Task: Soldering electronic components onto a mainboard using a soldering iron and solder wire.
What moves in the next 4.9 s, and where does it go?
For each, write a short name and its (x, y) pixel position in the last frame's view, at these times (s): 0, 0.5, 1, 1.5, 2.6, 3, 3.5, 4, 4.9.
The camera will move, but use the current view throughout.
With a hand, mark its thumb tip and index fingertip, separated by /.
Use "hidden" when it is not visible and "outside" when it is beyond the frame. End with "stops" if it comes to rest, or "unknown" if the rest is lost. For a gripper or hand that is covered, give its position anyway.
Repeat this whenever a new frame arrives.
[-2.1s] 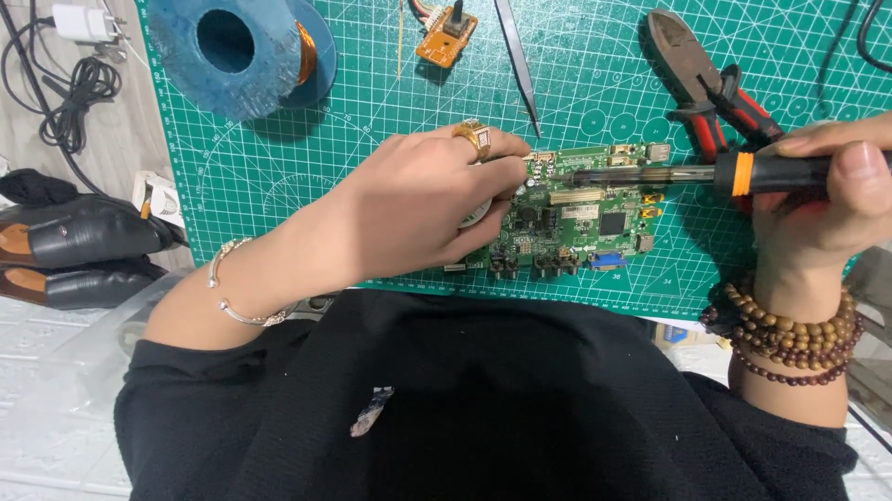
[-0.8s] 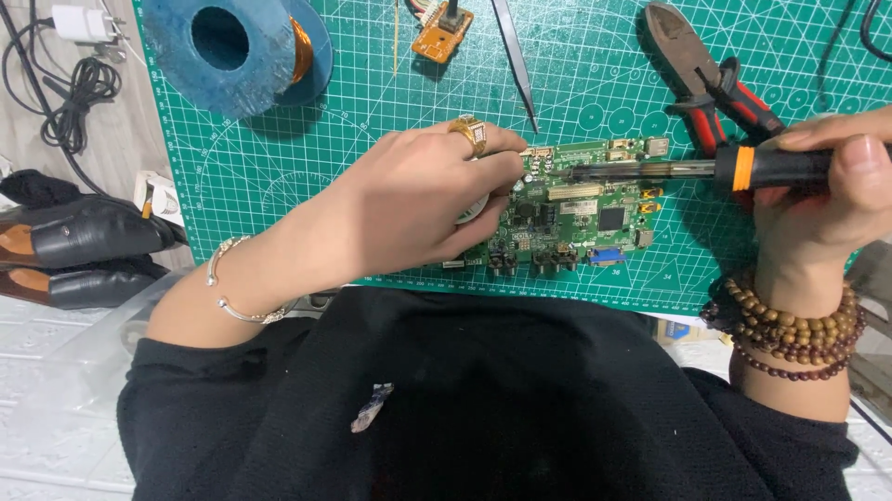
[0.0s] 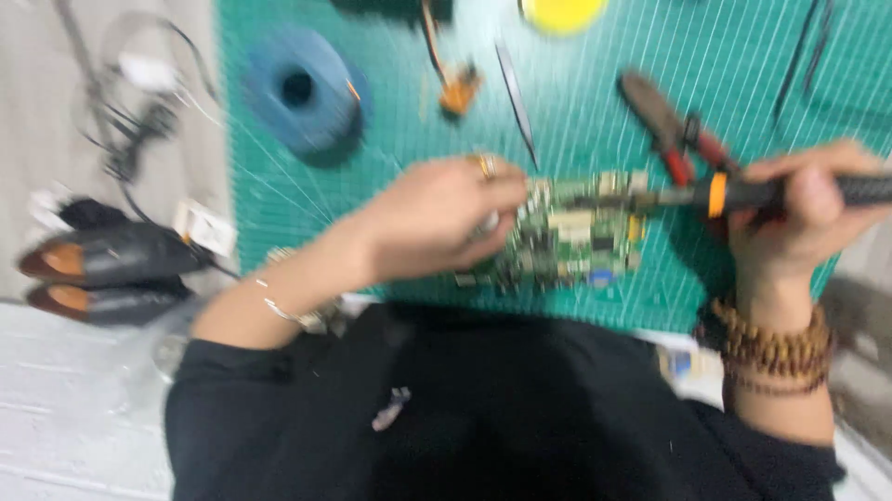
black and orange soldering iron: (739, 195) (783, 157) (763, 132) (776, 99) outside hidden hidden outside (880, 68)
small white solder wire spool: (486, 223) (457, 192) (423, 180) (409, 156) (377, 125) (388, 123) (395, 160) (410, 166) (437, 166)
left hand: (496, 215)/(502, 210) (484, 198)/(486, 181) (459, 186)/(453, 171) (446, 169)/(440, 151) (433, 129)/(432, 121) (441, 120)/(440, 123) (448, 163)/(446, 157) (462, 175)/(456, 164) (478, 162)/(477, 156)
right hand: (808, 172)/(774, 182) (860, 137)/(825, 146) (841, 96)/(775, 115) (848, 68)/(807, 72) outside unknown

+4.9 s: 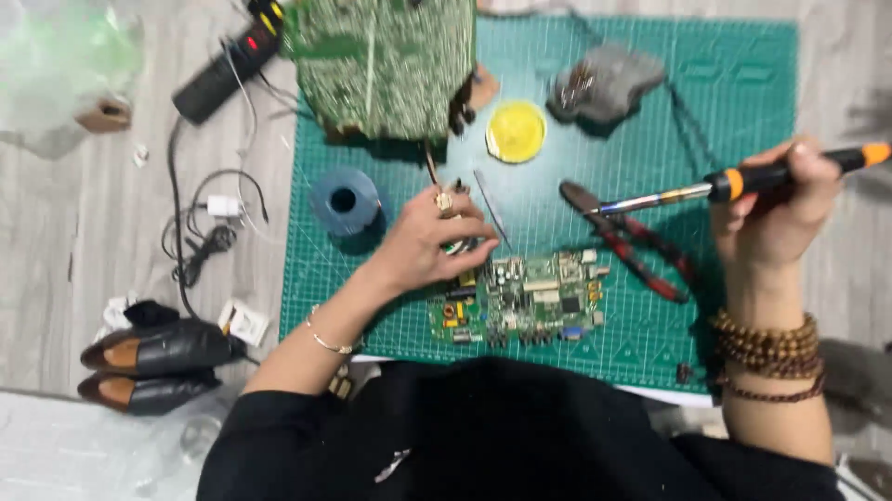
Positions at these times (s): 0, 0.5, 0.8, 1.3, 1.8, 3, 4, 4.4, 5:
black and orange soldering iron: (751, 180) (688, 254) (685, 263) (709, 273) (701, 290) (701, 286) (705, 287) stops
small white solder wire spool: (459, 245) (469, 273) (473, 284) (475, 291) stops
left hand: (488, 243)/(488, 238) (494, 264)/(485, 261) (491, 282)/(492, 275) (491, 289)/(488, 285) stops
right hand: (809, 152)/(768, 173) (732, 227)/(706, 236) (732, 243)/(705, 249) (748, 268)/(713, 253) (744, 286)/(707, 274) (741, 285)/(706, 265) (747, 276)/(713, 268) stops

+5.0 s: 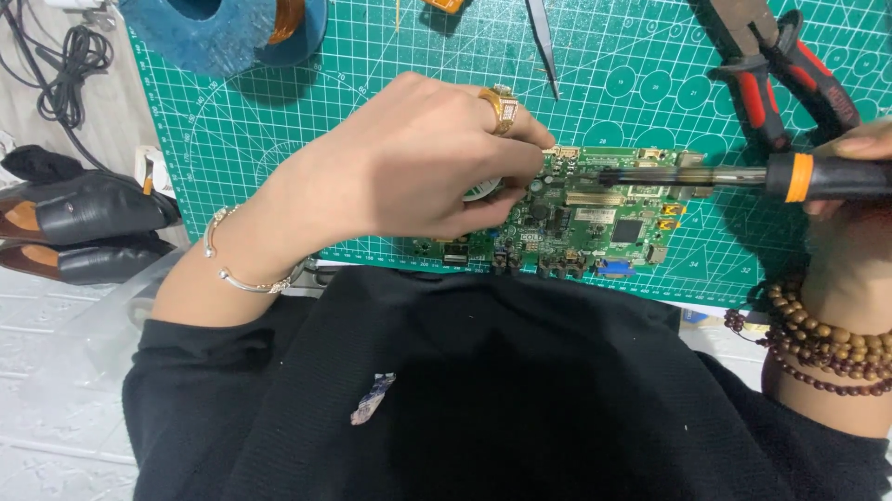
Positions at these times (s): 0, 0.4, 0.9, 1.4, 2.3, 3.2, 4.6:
black and orange soldering iron: (822, 178) (846, 174) (821, 166) (793, 166) (785, 165) (779, 170) (779, 176)
small white solder wire spool: (482, 186) (484, 174) (501, 151) (508, 138) stops
left hand: (503, 177)/(491, 181) (520, 150)/(513, 153) (537, 129)/(529, 140) (543, 133)/(523, 142) (541, 133)/(526, 139) (530, 142)/(520, 142) (525, 156)/(513, 151)
right hand: outside/(843, 149) (890, 165)/(852, 140) outside/(841, 131) (882, 154)/(818, 133) (874, 155)/(816, 139) (875, 160)/(822, 144) (857, 168)/(824, 151)

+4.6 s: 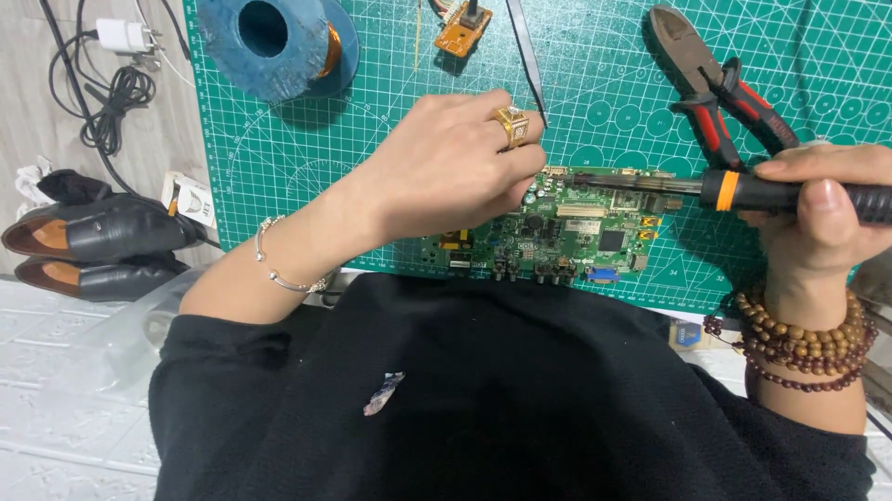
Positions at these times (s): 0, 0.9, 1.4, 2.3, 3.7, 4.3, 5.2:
black and orange soldering iron: (748, 192) (749, 191) (751, 196) (793, 183) (743, 178) (747, 178) (764, 186)
small white solder wire spool: (505, 150) (506, 149) (505, 149) (502, 172) (514, 160) stops
right hand: (813, 184)/(785, 170) (824, 182)/(779, 174) (820, 192)/(777, 178) (868, 179)/(819, 163) (807, 167)/(768, 153) (814, 165)/(770, 153) (831, 183)/(781, 166)

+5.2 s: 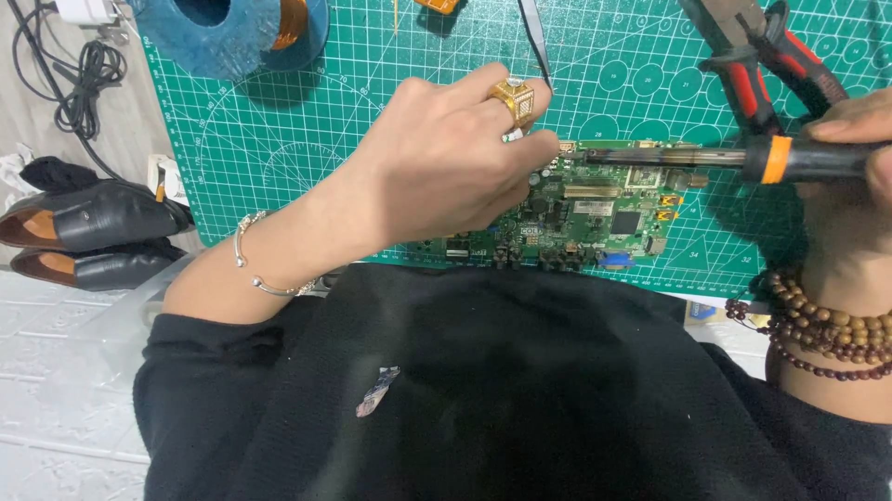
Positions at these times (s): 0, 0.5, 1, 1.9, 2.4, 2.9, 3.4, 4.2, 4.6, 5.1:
black and orange soldering iron: (800, 160) (822, 160) (803, 169) (808, 184) (813, 196) stops
left hand: (513, 153)/(515, 142) (509, 155)/(530, 131) (509, 151)/(519, 133) (504, 149)/(508, 136) (506, 147)/(508, 141) (502, 150)/(513, 138) (500, 156)/(509, 141) (502, 156)/(507, 143) stops
right hand: (881, 156)/(820, 136) (861, 152)/(842, 129) (879, 164)/(824, 142) (887, 186)/(827, 157) (884, 206)/(834, 172) (873, 209)/(826, 173) (879, 211)/(836, 174) (882, 217)/(835, 178) stops

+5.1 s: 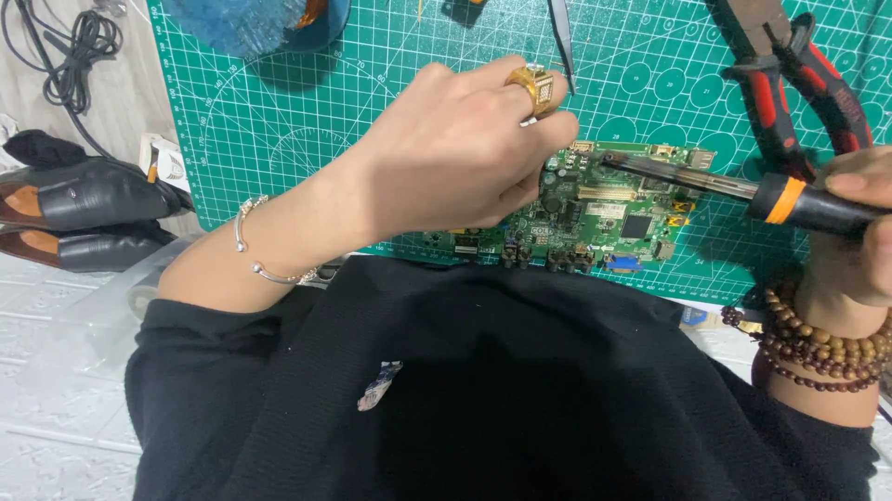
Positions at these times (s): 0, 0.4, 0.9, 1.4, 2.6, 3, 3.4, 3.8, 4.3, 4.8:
black and orange soldering iron: (807, 206) (806, 211) (804, 204) (805, 203) (807, 205) (804, 209) (803, 205) (796, 203) (791, 201) (786, 199)
small white solder wire spool: (527, 125) (526, 124) (527, 123) (528, 122) (540, 131) (544, 132) (550, 134) stops
left hand: (519, 146)/(528, 134) (519, 144)/(528, 132) (522, 142)/(530, 133) (522, 144)/(528, 131) (541, 148)/(551, 133) (541, 138)/(549, 132) (537, 126)/(538, 139) (547, 125)/(552, 136) (557, 123)/(554, 133) (559, 124)/(556, 134)
right hand: (878, 229)/(834, 189) (877, 229)/(831, 194) (876, 220)/(831, 186) (876, 219)/(832, 185) (873, 223)/(826, 187) (872, 218)/(824, 187) (874, 219)/(827, 185) (869, 214)/(820, 181) (859, 211)/(812, 180) (852, 213)/(813, 182)

